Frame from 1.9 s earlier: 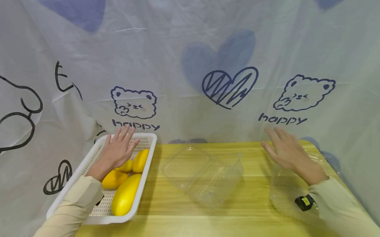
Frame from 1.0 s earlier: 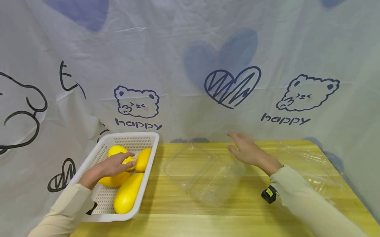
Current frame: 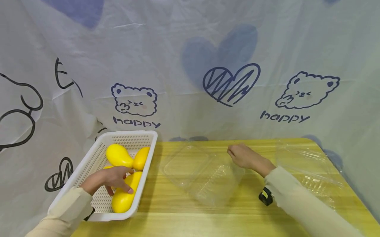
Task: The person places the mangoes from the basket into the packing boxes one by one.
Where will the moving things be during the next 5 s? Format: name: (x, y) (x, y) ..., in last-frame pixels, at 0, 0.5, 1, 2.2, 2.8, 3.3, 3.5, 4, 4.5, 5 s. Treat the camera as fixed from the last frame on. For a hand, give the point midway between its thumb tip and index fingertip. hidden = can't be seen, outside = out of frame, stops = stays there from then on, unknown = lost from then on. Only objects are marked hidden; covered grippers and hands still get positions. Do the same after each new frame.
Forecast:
large yellow mango: (126, 194) (126, 194) (126, 194) (126, 194) (126, 194) (126, 194) (126, 194) (125, 193) (122, 188) (118, 176)
left hand: (136, 178) (135, 178) (134, 178) (134, 177) (136, 177) (137, 177) (135, 177) (136, 180) (133, 176) (127, 165)
right hand: (226, 153) (230, 167) (231, 173) stops

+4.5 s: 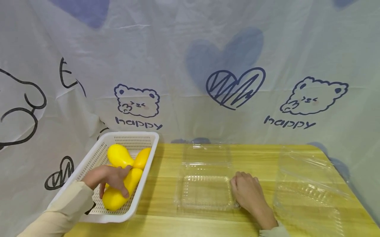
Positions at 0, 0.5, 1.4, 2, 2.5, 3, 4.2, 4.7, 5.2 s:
large yellow mango: (122, 190) (118, 177) (128, 153) (123, 145) (120, 139) (121, 138) (142, 140) (152, 145) (172, 153)
left hand: (133, 177) (127, 167) (131, 143) (122, 138) (113, 131) (115, 129) (135, 133) (145, 134) (167, 142)

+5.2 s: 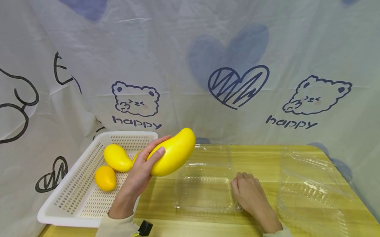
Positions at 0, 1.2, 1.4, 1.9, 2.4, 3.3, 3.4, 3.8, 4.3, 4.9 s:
large yellow mango: (173, 153) (198, 166) (200, 172) (206, 185) (205, 194) stops
left hand: (167, 141) (195, 154) (197, 159) (203, 168) (204, 177) (204, 179) (205, 180) (207, 181) (207, 181) (197, 167)

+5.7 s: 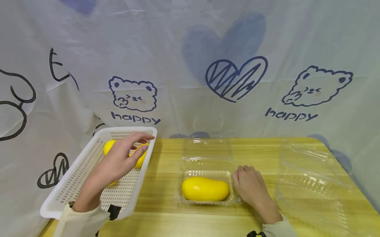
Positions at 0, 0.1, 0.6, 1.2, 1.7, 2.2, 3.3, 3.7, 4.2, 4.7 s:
small orange-yellow mango: (141, 156) (141, 156) (141, 156) (141, 156) (141, 156) (140, 156) (136, 148) (138, 139) (142, 135) (146, 136)
left hand: (152, 142) (149, 140) (144, 136) (147, 142) (147, 151) (144, 157) (142, 147) (142, 134) (147, 126) (152, 125)

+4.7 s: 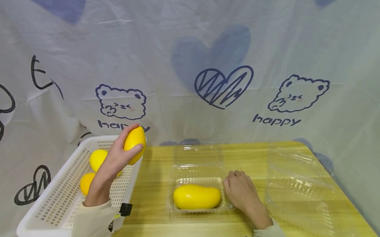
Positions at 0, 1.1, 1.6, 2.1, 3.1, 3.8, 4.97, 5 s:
small orange-yellow mango: (135, 145) (144, 148) (159, 152) (172, 157) (184, 164) (189, 165) (197, 174) (197, 174)
left hand: (141, 133) (148, 136) (159, 138) (171, 142) (185, 150) (190, 156) (197, 167) (197, 168)

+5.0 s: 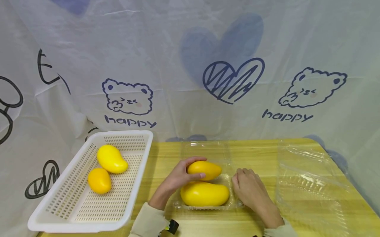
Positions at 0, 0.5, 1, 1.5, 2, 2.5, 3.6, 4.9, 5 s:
small orange-yellow mango: (204, 170) (205, 173) (209, 175) (214, 175) stops
left hand: (205, 164) (204, 166) (207, 168) (205, 169) (204, 169) (204, 167) (182, 150) (181, 155) (181, 155)

